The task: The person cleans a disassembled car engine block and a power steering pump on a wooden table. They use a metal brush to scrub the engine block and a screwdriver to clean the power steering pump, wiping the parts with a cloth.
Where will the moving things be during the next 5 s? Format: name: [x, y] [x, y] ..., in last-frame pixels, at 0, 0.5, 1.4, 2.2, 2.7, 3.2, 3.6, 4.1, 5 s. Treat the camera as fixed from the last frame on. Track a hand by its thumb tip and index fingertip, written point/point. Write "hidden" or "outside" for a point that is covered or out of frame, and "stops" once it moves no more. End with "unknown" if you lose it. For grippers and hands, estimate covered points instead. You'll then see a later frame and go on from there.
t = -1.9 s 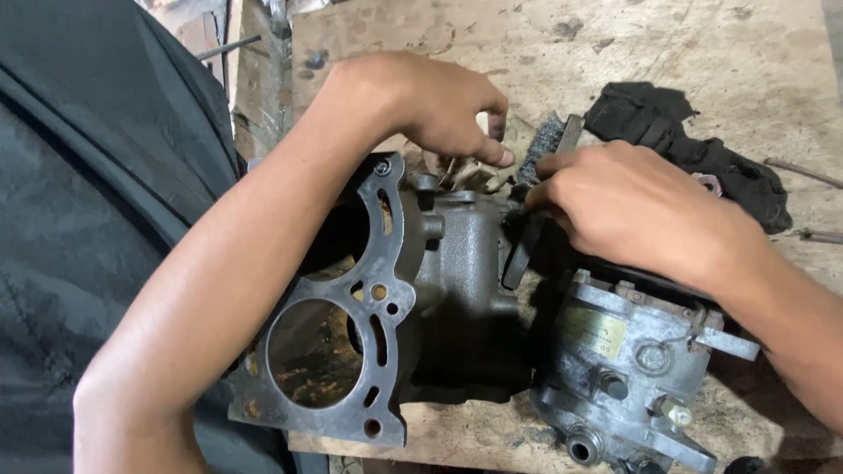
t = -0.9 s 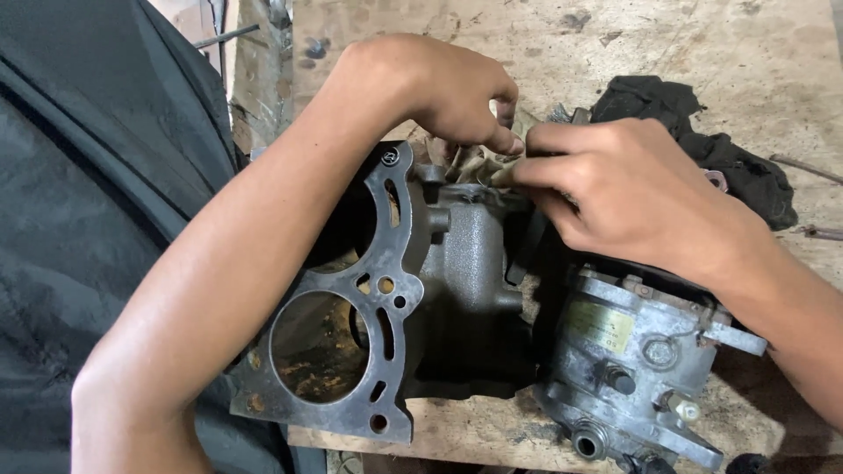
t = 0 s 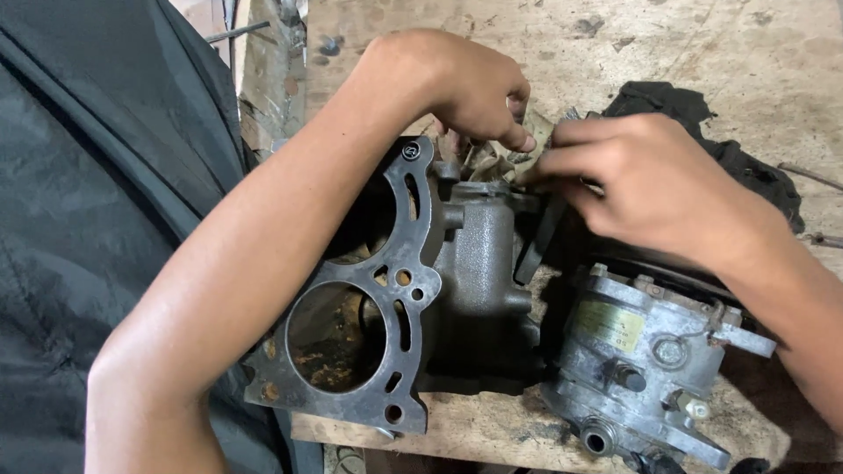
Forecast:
silver pump with pulley: [648, 355] [648, 355] [648, 355] [648, 355] [648, 355] [648, 355] [648, 355] [648, 355] [668, 356]
small thin metal-handled wire brush: hidden hidden [513, 212] [541, 80] [576, 81] [652, 375] [683, 399] [691, 412] outside
left hand: [531, 150]/[514, 110] [533, 156]/[522, 113] [511, 129]/[481, 123] [526, 130]/[505, 117] [506, 134]/[477, 117] [524, 136]/[496, 121] [526, 138]/[501, 123] [519, 273]/[497, 199] outside/[658, 471]
right hand: [561, 188]/[525, 180] [584, 193]/[545, 198] [534, 217]/[513, 194] [553, 90]/[579, 64] [578, 101]/[560, 69] [613, 417]/[601, 350] [648, 419]/[651, 385] [674, 429]/[667, 391] [788, 271]/[748, 241]

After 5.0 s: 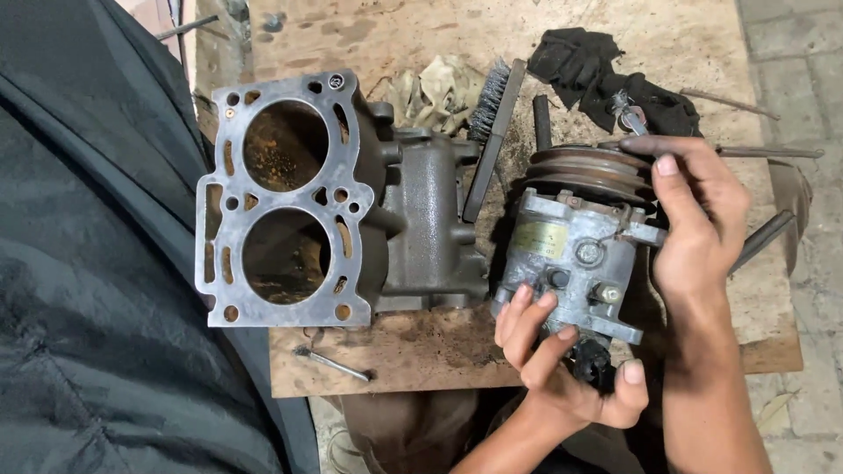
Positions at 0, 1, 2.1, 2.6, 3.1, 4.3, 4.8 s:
silver pump with pulley: [577, 250] [623, 251] [607, 221] [598, 211] [600, 207] [594, 202] [595, 201]
small thin metal-handled wire brush: [718, 150] [762, 173] [725, 201] [736, 227] outside [808, 265] [805, 255]
left hand: [627, 366]/[569, 338] [664, 315]/[664, 321] [593, 257]/[598, 244] [557, 197]/[552, 173] [584, 194]/[582, 177] [583, 196]/[599, 185] [584, 204]/[600, 187]
right hand: [661, 161]/[633, 144] [762, 226]/[750, 200] [724, 202]/[718, 183] [739, 223]/[713, 212] outside [758, 251]/[772, 228] [790, 233]/[776, 221]

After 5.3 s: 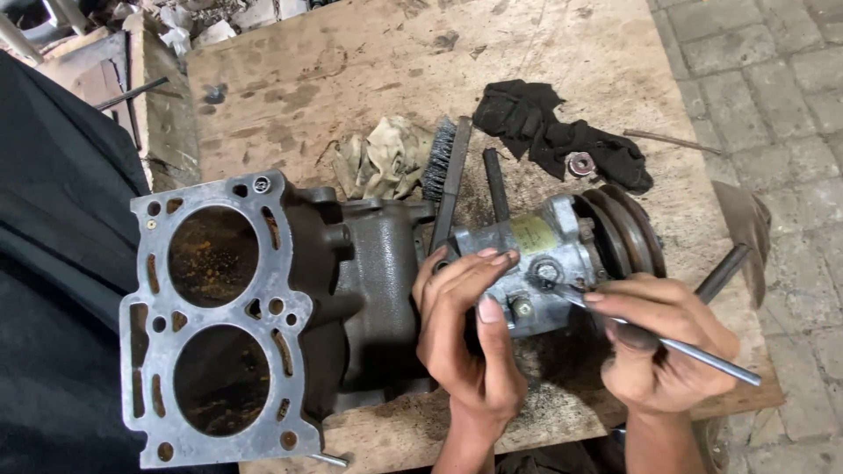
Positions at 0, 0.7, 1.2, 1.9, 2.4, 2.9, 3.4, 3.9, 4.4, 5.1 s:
small thin metal-handled wire brush: [656, 336] [688, 340] [679, 337] [691, 336] [699, 345] [702, 343] [703, 344] [695, 334] [713, 336] [687, 329]
left hand: [486, 307]/[508, 266] [442, 311]/[461, 276] [442, 293]/[462, 263] [450, 293]/[472, 268] [461, 293]/[479, 271] [460, 291]/[481, 269] [462, 293]/[483, 270] stops
right hand: [624, 322]/[601, 300] [650, 345]/[634, 333] [642, 338]/[618, 323] [665, 342]/[641, 320] [674, 334]/[655, 315] [669, 342]/[648, 315] [676, 344]/[652, 330] [668, 336]/[648, 320] [664, 316]/[641, 323] [665, 343]/[642, 304]

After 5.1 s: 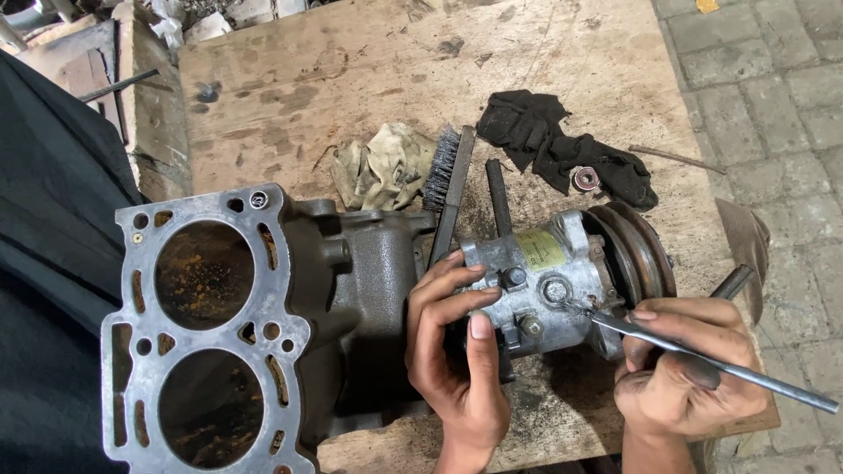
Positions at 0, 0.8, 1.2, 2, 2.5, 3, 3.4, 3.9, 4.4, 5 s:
silver pump with pulley: [558, 284] [566, 292] [564, 305] [557, 329] [576, 339] [583, 314] [569, 295] [616, 308] [627, 344] [632, 350]
small thin metal-handled wire brush: [701, 357] [689, 357] [751, 383] [668, 219] [697, 253] [719, 291] [675, 220] [730, 328] [760, 398] outside
left hand: [472, 317]/[496, 298] [481, 324]/[494, 296] [499, 318]/[466, 269] [519, 368]/[441, 323] [546, 358]/[534, 308] [521, 261]/[534, 226] [590, 287]/[580, 253] [643, 264]/[666, 257] [700, 471]/[656, 386] [671, 421]/[664, 386]
right hand: [679, 372]/[652, 326] [675, 362]/[640, 329] [769, 401]/[721, 357] [655, 218]/[613, 206] [716, 262]/[655, 235] [723, 294]/[686, 264] [678, 240]/[660, 209] [740, 317]/[699, 287] [748, 400]/[733, 353] outside/[817, 370]

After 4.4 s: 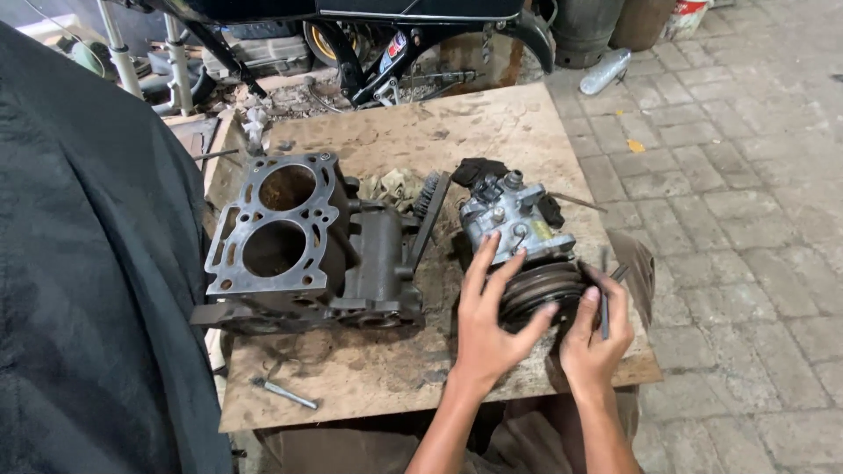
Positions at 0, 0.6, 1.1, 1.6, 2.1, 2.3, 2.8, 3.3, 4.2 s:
small thin metal-handled wire brush: [605, 295] [668, 304] [671, 265] [610, 244] [624, 250] [644, 258] [639, 262] [566, 318] [616, 275]
left hand: [552, 304]/[524, 250] [552, 308]/[534, 261] [555, 309]/[536, 262] [553, 309]/[536, 262] [552, 309]/[534, 260] stops
right hand: [594, 291]/[590, 272] [675, 294]/[645, 289] [666, 254]/[642, 266] [597, 232]/[578, 256] [613, 239]/[587, 259] [634, 245]/[611, 259] [630, 252]/[607, 264] [554, 315]/[551, 284] [614, 269]/[595, 272]

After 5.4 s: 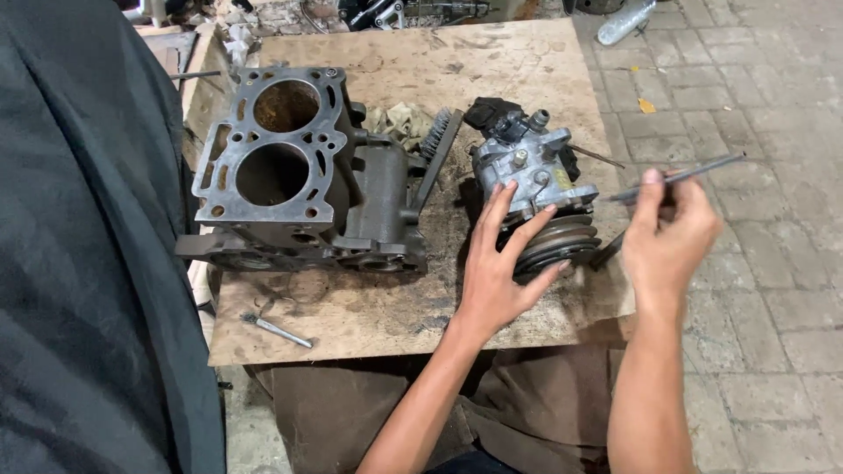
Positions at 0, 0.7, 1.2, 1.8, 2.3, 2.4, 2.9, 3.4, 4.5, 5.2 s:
small thin metal-handled wire brush: [674, 179] [610, 184] [621, 187] [603, 195] [593, 199] [608, 193] [594, 199] [573, 210] [631, 189] [619, 196]
left hand: [564, 260]/[549, 208] [567, 259]/[529, 194] [562, 260]/[528, 195] [561, 262]/[529, 197] [561, 261]/[530, 197] [562, 261]/[531, 197] [561, 262]/[529, 198] [561, 262]/[529, 198] [558, 260]/[506, 189] [559, 260]/[508, 189]
right hand: [651, 171]/[643, 183] [599, 183]/[596, 193] [609, 185]/[604, 188] [581, 192]/[582, 192] [579, 195]/[574, 195] [585, 190]/[585, 196] [577, 190]/[578, 193] [557, 195]/[561, 206] [615, 182]/[598, 193] [607, 182]/[594, 198]

